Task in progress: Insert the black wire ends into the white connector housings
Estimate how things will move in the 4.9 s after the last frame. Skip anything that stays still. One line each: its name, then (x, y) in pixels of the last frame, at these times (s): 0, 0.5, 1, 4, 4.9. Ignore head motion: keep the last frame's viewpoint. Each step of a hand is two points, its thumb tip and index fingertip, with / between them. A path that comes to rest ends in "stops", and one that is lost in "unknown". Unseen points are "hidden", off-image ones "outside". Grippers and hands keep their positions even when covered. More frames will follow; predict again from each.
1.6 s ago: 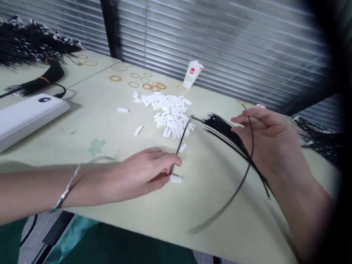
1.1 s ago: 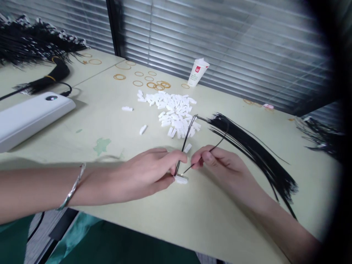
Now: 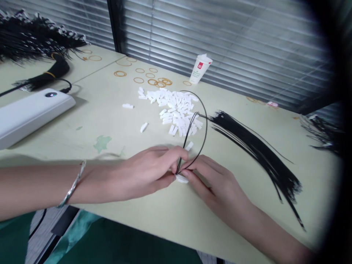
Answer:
single black wire: (206, 128) (202, 135) (213, 138) hidden hidden
right hand: (187, 173)/(184, 178) (187, 173)/(191, 182) (187, 171)/(190, 180) unknown

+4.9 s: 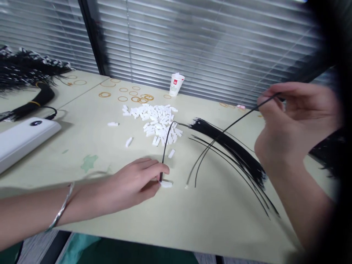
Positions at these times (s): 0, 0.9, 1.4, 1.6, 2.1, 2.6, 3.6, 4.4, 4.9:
pair of black wires: (231, 126) (214, 184) (207, 186) (208, 181) (206, 188) (204, 195) (183, 212) (196, 203) (175, 212)
left hand: (157, 180)/(167, 178) (158, 182)/(170, 168) (156, 180)/(171, 166) (156, 180)/(170, 164) (157, 179)/(170, 163) (156, 180)/(170, 162) (158, 182)/(171, 162) (155, 177)/(169, 161) (155, 176)/(167, 165)
right hand: (274, 97)/(273, 85) (174, 176)/(166, 175) (173, 176)/(167, 173) (170, 178)/(166, 177) (169, 179)/(165, 178) (169, 178)/(165, 178) (169, 186)/(160, 188) (188, 157)/(180, 149) (199, 143)/(200, 145)

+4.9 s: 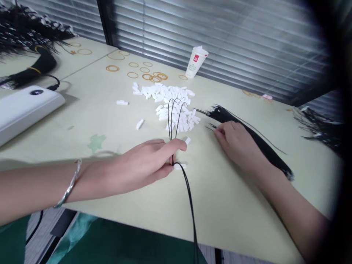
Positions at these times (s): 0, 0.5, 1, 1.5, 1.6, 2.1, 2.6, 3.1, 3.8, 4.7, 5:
white connector housing with black wires: (173, 158) (173, 159) (174, 159) (173, 160) (173, 160) (174, 161) (174, 161) (175, 161) (175, 159) (174, 163) (180, 159)
pair of black wires: (191, 205) (185, 205) (184, 202) (187, 204) (187, 204) (191, 206) (192, 206) (194, 206) (175, 208) (170, 199) hidden
single black wire: (216, 129) (237, 182) (223, 141) (229, 152) (231, 152) (247, 177) (245, 190) (241, 173) (227, 197) (144, 192) hidden
left hand: (168, 164)/(184, 154) (169, 165)/(181, 158) (170, 165)/(183, 153) (170, 164)/(183, 154) (170, 165)/(184, 154) (171, 166)/(185, 152) (172, 165)/(185, 151) (171, 165)/(184, 151) (172, 166)/(186, 150) (173, 167)/(187, 161) (172, 165)/(189, 160)
right hand: (217, 133)/(218, 135) (225, 136)/(225, 129) (191, 160)/(185, 155) (189, 159)/(182, 158) (188, 160)/(182, 159) (187, 162)/(182, 159) (187, 164)/(182, 160) (184, 165)/(179, 163) (181, 167)/(185, 175) (175, 171)/(180, 174) (201, 137)/(200, 150)

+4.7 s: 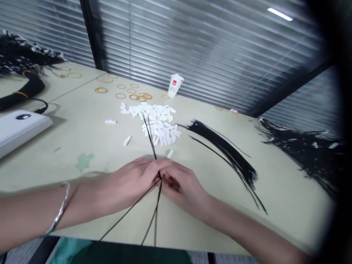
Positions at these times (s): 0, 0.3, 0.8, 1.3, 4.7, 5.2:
white connector housing with black wires: (159, 175) (164, 171) (159, 165) (157, 162) (164, 198) (163, 194)
single black wire: hidden hidden (196, 139) (194, 139) (170, 206) (173, 200)
left hand: (158, 179)/(170, 172) (157, 177)/(171, 171) (157, 174)/(168, 171) (164, 169)/(165, 169) (169, 198)/(173, 189) (167, 194)/(172, 188)
right hand: (161, 183)/(165, 184) (179, 150)/(180, 161) (203, 140)/(201, 138) (201, 142)/(201, 146) (187, 214)/(173, 209) (186, 202)/(168, 194)

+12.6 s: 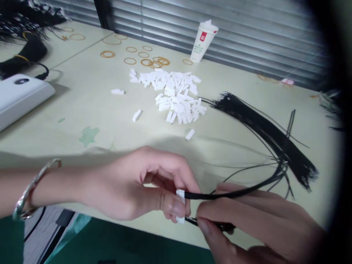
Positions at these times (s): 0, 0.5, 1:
right hand: (213, 215)/(204, 224) (212, 225)/(209, 236) (206, 226)/(214, 236)

